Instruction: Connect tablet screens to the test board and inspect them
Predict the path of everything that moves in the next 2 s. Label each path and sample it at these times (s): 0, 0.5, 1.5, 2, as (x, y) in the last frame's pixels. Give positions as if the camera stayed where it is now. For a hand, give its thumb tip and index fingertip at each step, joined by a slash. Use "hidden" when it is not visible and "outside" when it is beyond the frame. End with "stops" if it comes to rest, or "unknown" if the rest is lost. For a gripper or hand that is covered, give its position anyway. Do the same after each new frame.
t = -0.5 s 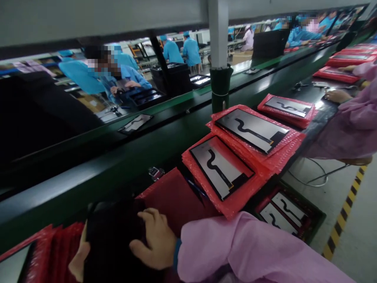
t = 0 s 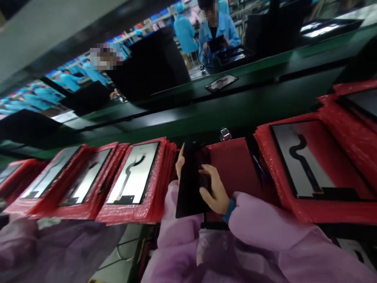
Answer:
black tablet screen: (193, 179) (198, 176) (204, 175) (198, 179)
right hand: (201, 187)/(204, 166) (194, 218)/(181, 201) (199, 210)/(199, 194) (196, 214)/(191, 200)

